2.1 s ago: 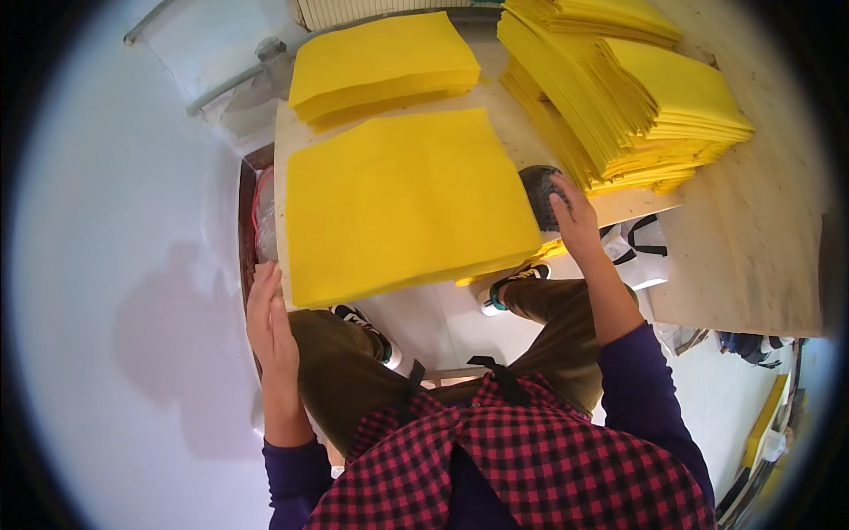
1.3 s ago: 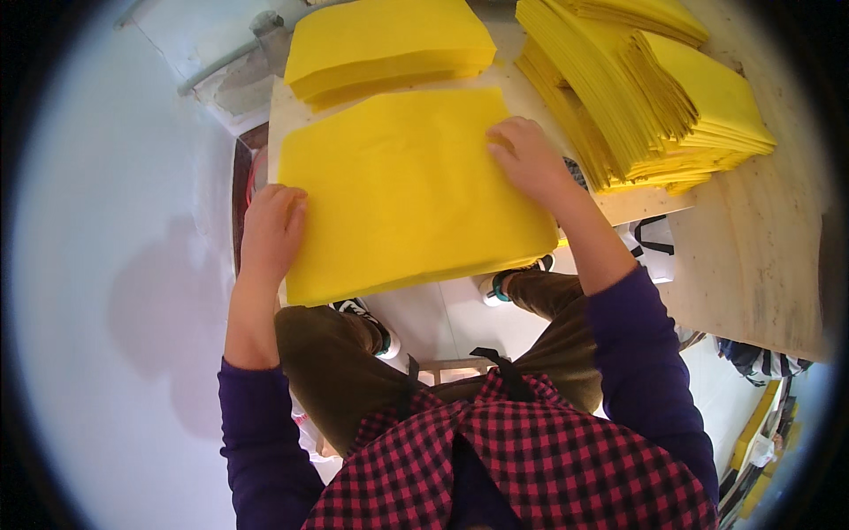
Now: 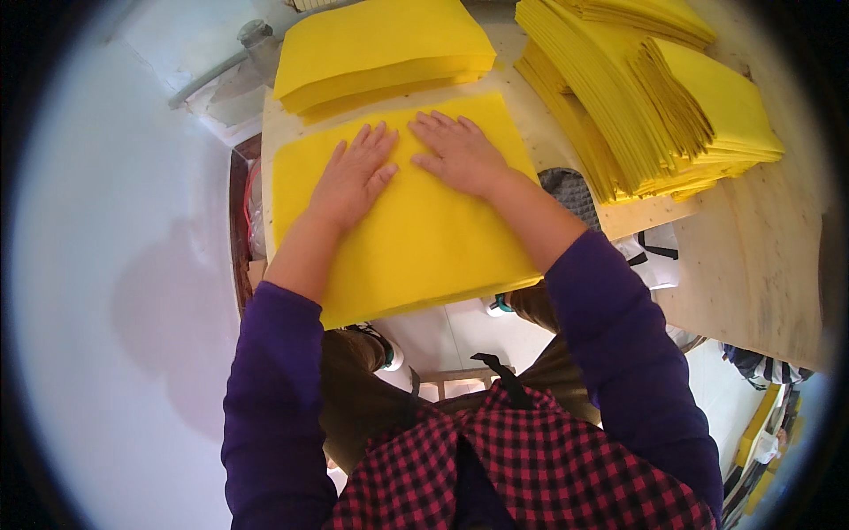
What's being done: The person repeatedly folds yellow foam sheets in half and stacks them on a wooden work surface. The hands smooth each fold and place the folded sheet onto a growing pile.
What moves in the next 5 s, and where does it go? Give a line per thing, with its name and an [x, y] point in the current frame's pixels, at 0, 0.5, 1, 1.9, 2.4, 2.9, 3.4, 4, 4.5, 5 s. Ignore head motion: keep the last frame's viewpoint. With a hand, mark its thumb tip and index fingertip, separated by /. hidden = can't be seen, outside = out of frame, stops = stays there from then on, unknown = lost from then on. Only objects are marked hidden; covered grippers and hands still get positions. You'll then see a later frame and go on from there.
left hand: [392, 166]/[391, 130] [297, 232]/[297, 225] [288, 238]/[288, 233] [369, 385]/[373, 363] [389, 388]/[396, 371] [376, 391]/[383, 375] [374, 393]/[379, 377] [370, 393]/[375, 377] [309, 377]/[312, 358] [297, 371]/[296, 351]
right hand: [417, 158]/[417, 123] [498, 173]/[498, 163] [503, 187]/[502, 175] [548, 306]/[541, 299] [548, 309]/[537, 306] [518, 310]/[509, 310] [522, 316]/[512, 313] [521, 318]/[513, 315] [564, 280]/[554, 278] [551, 209]/[559, 183]

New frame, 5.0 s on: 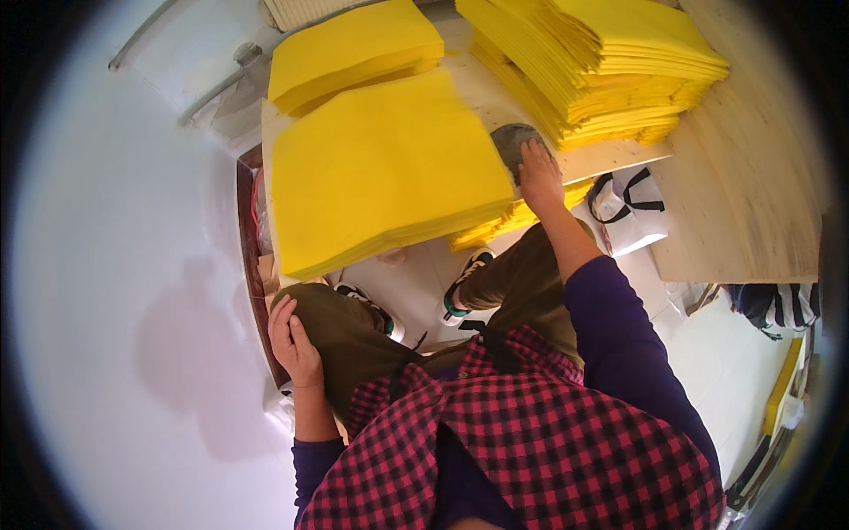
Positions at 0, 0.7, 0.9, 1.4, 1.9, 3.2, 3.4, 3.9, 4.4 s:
left hand: [292, 317]/[292, 300] [291, 201]/[293, 198] [281, 202]/[283, 198] [281, 208]/[283, 203] [285, 197]/[288, 193] [283, 193]/[285, 188] [284, 207]/[287, 200] [286, 198]/[288, 195] [280, 208]/[286, 196]
right hand: [519, 168]/[523, 144] [458, 132]/[458, 127] [463, 125]/[462, 120] [462, 142]/[461, 133] [455, 145]/[456, 137] [454, 140]/[454, 129] [456, 153]/[456, 142] [452, 142]/[453, 135] [455, 145]/[453, 128]

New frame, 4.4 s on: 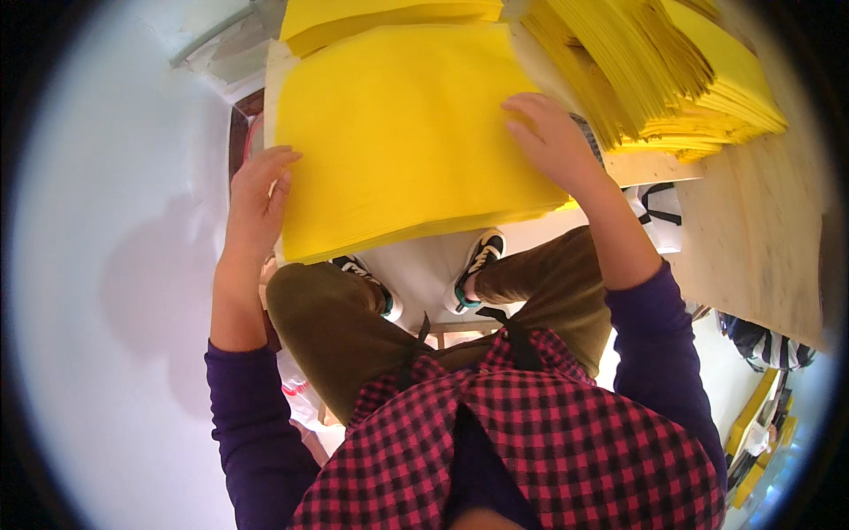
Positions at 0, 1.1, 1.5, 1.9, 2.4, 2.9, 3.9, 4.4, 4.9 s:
stack of yellow foam sheets: [409, 130] [410, 133] [411, 133] [425, 130] [427, 125] [424, 126] [434, 127] stops
left hand: [286, 172]/[294, 156] [320, 237]/[314, 198] [321, 237]/[312, 198] [324, 210]/[316, 169] [346, 207]/[335, 168] [348, 209]/[342, 170] [451, 176]/[454, 137] stops
right hand: [512, 125]/[510, 105] [504, 203]/[511, 154] [504, 202]/[512, 153] [572, 147]/[562, 127] [532, 62]/[507, 75] [526, 56]/[507, 69] [550, 157]/[569, 130] [561, 159]/[569, 135] [534, 184]/[536, 158]

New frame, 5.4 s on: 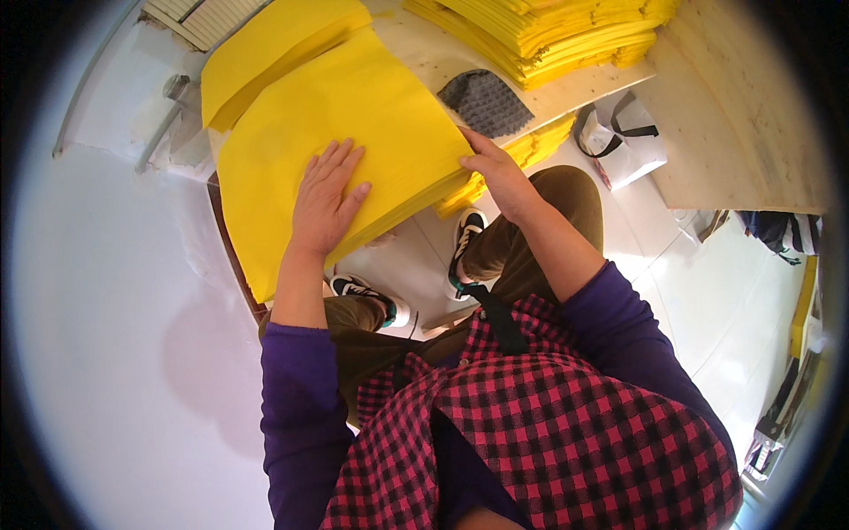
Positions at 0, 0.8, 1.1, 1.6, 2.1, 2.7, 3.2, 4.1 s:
right hand: [461, 159]/[451, 128] [462, 149]/[455, 120] [455, 138]/[452, 90] [412, 101]/[405, 83] [487, 116]/[490, 107] [473, 147]/[465, 131] [449, 124]/[452, 120] [392, 78]/[401, 76]

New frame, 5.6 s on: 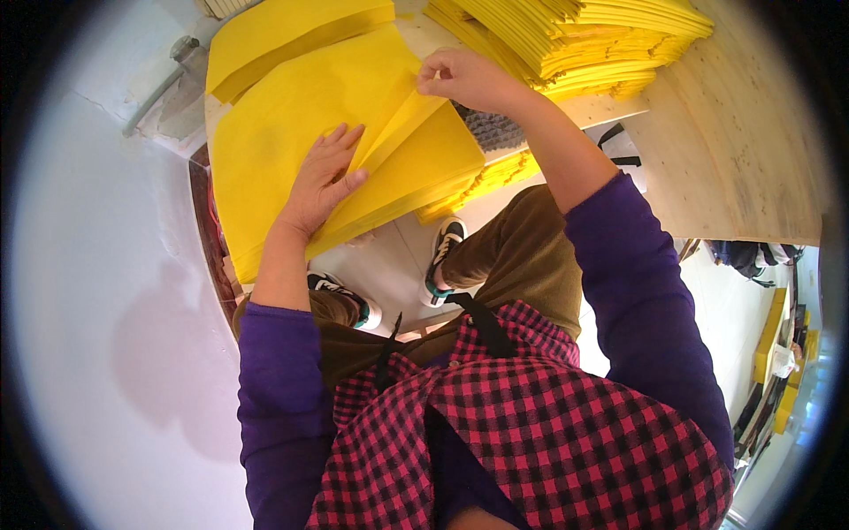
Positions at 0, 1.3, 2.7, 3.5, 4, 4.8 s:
right hand: [418, 89]/[426, 84] [468, 149]/[468, 146] [468, 152]/[467, 146] [465, 140]/[468, 137] [451, 120]/[459, 117] [404, 69]/[401, 66]

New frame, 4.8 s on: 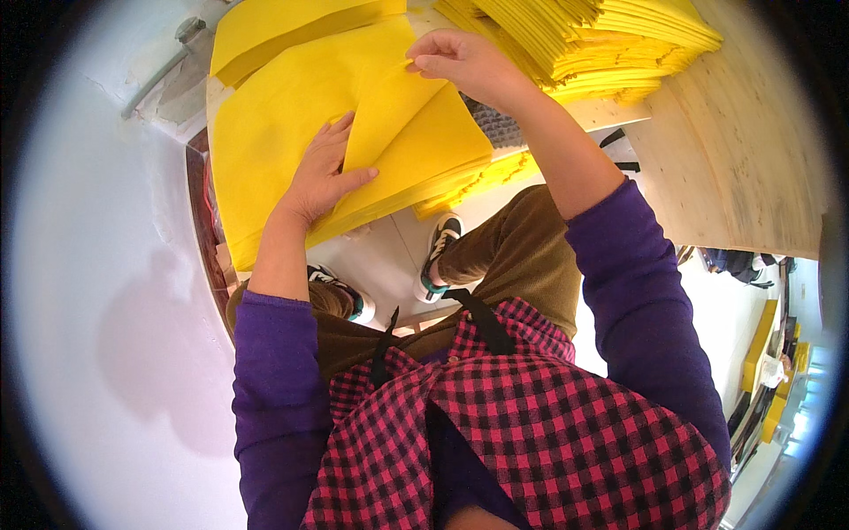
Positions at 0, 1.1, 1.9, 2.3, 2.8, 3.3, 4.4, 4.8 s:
right hand: [416, 60]/[413, 57] [498, 125]/[485, 117] [460, 125]/[463, 87] [442, 121]/[435, 74] [476, 104]/[477, 92] [489, 128]/[498, 126] [468, 154]/[471, 147] [468, 139]/[472, 137]

